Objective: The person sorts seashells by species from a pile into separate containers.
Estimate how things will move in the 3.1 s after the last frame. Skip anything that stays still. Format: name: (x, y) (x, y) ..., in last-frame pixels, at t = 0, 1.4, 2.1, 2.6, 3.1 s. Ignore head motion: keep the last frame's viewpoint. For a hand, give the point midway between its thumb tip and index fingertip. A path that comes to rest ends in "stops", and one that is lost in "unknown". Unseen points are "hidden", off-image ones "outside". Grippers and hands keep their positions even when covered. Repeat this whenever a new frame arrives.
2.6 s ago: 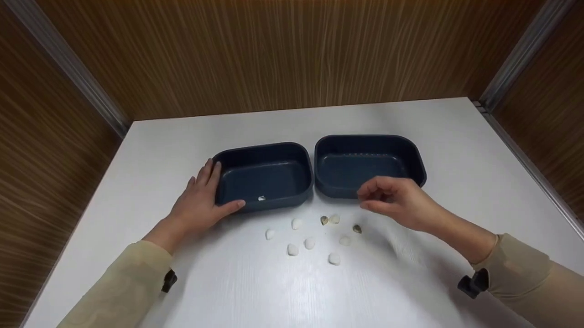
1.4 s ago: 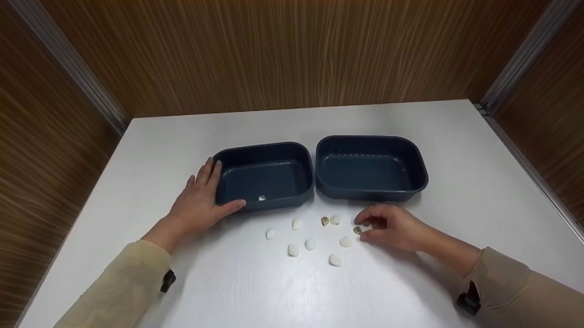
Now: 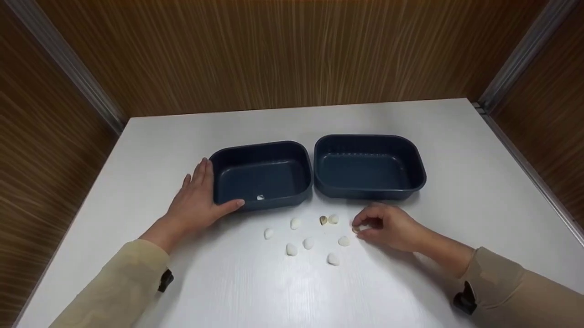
brown seashell: (355, 230) (357, 233) (350, 216) (318, 184) (275, 165)
right hand: (362, 230) (363, 231) (356, 216) (323, 186) (283, 165)

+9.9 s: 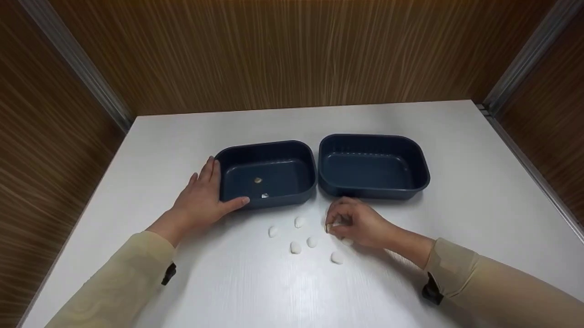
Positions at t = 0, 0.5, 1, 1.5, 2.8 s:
brown seashell with pale inside: (328, 228) (327, 227) (326, 225) (323, 218) (276, 166)
right hand: (335, 227) (335, 227) (333, 227) (328, 221) (283, 166)

